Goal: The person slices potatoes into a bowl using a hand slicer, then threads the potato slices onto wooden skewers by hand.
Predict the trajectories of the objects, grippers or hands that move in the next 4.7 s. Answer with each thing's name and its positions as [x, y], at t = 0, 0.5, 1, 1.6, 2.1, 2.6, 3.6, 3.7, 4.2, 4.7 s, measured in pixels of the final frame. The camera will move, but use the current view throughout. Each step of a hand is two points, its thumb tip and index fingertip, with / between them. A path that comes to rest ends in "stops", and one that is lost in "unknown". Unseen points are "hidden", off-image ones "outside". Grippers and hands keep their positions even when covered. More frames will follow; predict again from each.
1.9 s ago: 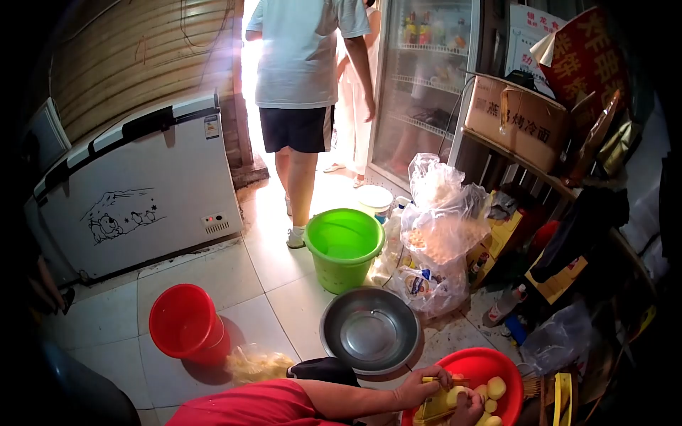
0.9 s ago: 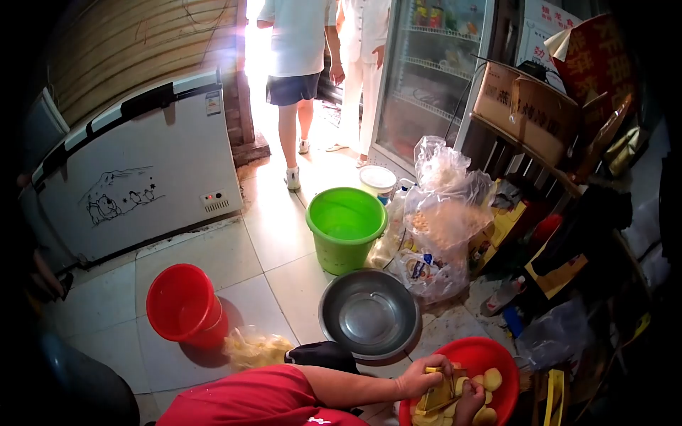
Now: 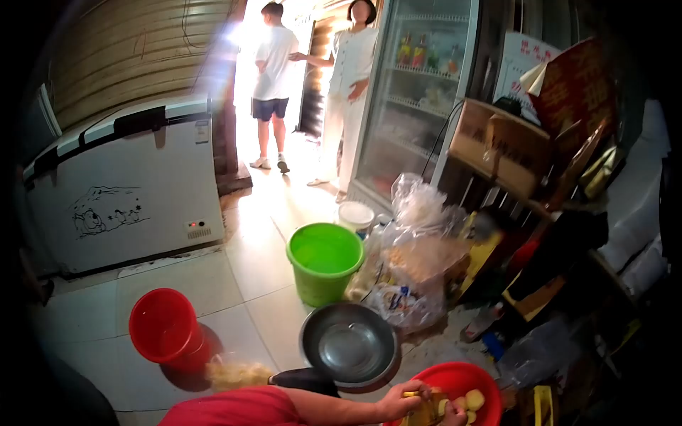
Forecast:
small peeled potato piece: [444, 408] [438, 407] [438, 408] [442, 406] [441, 407] [441, 408] [433, 406] [433, 406] [435, 403] [429, 408]

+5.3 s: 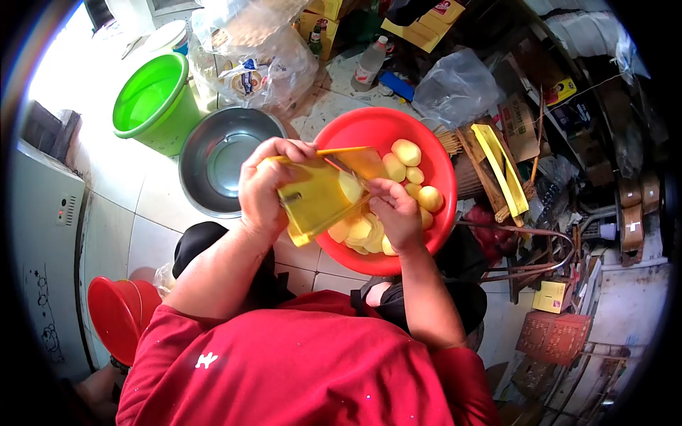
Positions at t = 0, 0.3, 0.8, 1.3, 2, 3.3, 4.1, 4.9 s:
yellow hand slicer: [325, 192] [310, 167] [323, 177] [334, 177] [343, 197] [339, 205] [340, 204] [353, 183]
small peeled potato piece: [351, 185] [329, 159] [342, 170] [357, 173] [373, 187] [366, 192] [372, 183] [322, 220]
left hand: [284, 171]/[299, 161] [243, 144]/[251, 135] [279, 154]/[288, 143] [286, 155]/[295, 147] [313, 176]/[325, 168] [321, 191]/[328, 181] [318, 188]/[326, 179] [313, 177]/[320, 171]
right hand: [371, 200]/[371, 183] [398, 187]/[397, 176] [395, 203]/[394, 196] [387, 211]/[385, 203] [379, 170]/[386, 158] [374, 164]/[372, 159] [377, 155]/[375, 152] [308, 231]/[320, 193]

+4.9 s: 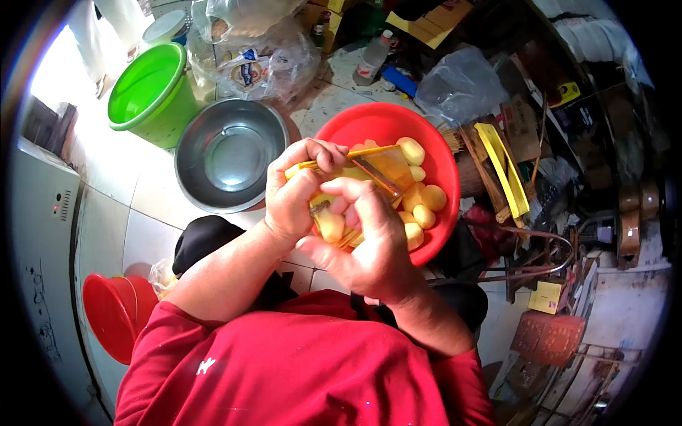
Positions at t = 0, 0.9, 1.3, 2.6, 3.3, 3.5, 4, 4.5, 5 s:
yellow hand slicer: [362, 183] [345, 158] [330, 145] [317, 157] [340, 207] [347, 224] [344, 233] [336, 233] [332, 226]
large peeled oval potato: [411, 236] [411, 236] [411, 236] [411, 236] [401, 241] [399, 244] [415, 236] [397, 223] [397, 218]
left hand: [320, 176]/[327, 169] [255, 128]/[262, 128] [232, 126]/[247, 119] [241, 132]/[248, 128] [292, 168]/[306, 165] [309, 193]/[320, 187] [313, 214]/[323, 205] [306, 205]/[321, 198] [305, 200]/[322, 194]
right hand: [315, 235]/[328, 195] [489, 307]/[494, 301] [406, 229]/[416, 200] [397, 180]/[401, 177] [412, 250]/[409, 223] [412, 244]/[405, 223] [418, 246]/[430, 225] [413, 222]/[401, 202] [404, 232]/[406, 198]

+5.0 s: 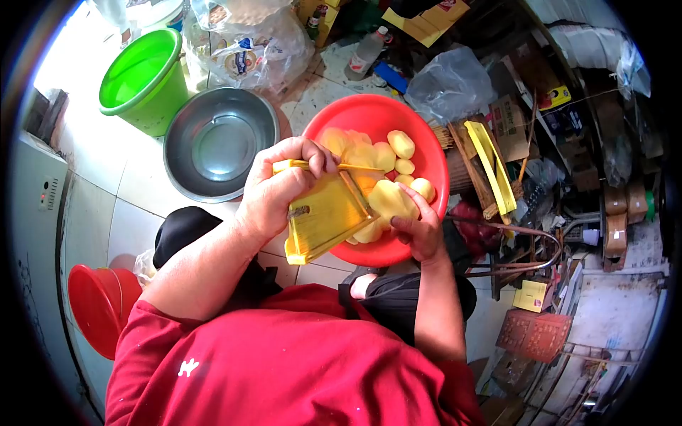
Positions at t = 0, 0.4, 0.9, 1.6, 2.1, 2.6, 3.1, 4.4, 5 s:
large peeled oval potato: [392, 203] [392, 198] [400, 191] [412, 194] [389, 200] [373, 212] [372, 208] [376, 199] [381, 198]
right hand: [396, 221]/[397, 188] [387, 218]/[405, 185] [401, 205]/[411, 177] [418, 191]/[414, 176] [383, 214]/[394, 186] [363, 223]/[378, 197] [364, 211]/[378, 193] [369, 190]/[376, 188] [376, 182]/[383, 183]

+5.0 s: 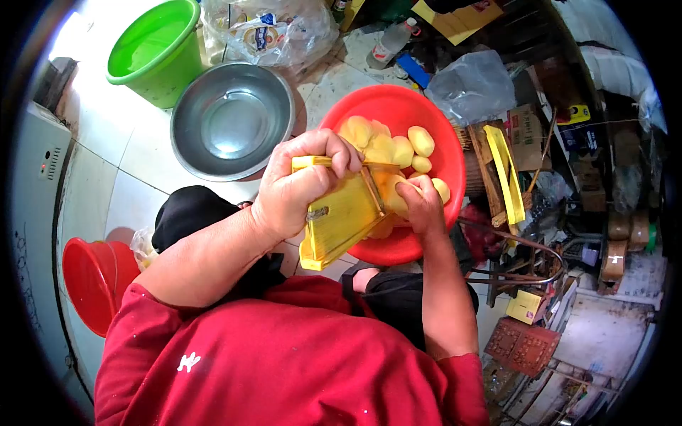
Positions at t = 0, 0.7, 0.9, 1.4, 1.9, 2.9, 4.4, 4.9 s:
large peeled oval potato: [399, 196] [392, 199] [387, 201] [377, 206] [396, 197] [390, 184] [367, 200] [368, 199]
left hand: [326, 177]/[341, 175] [326, 176]/[340, 171] [326, 176]/[340, 173] [328, 182]/[340, 177] [328, 181]/[342, 176] [316, 162]/[332, 161] [319, 165]/[337, 163] [318, 173]/[336, 168]
right hand: [397, 179]/[403, 181] [388, 187]/[400, 187] [385, 189]/[395, 192] [373, 197]/[389, 192] [385, 189]/[398, 183] [386, 184]/[401, 171] [371, 201]/[387, 179] [362, 213]/[380, 180]

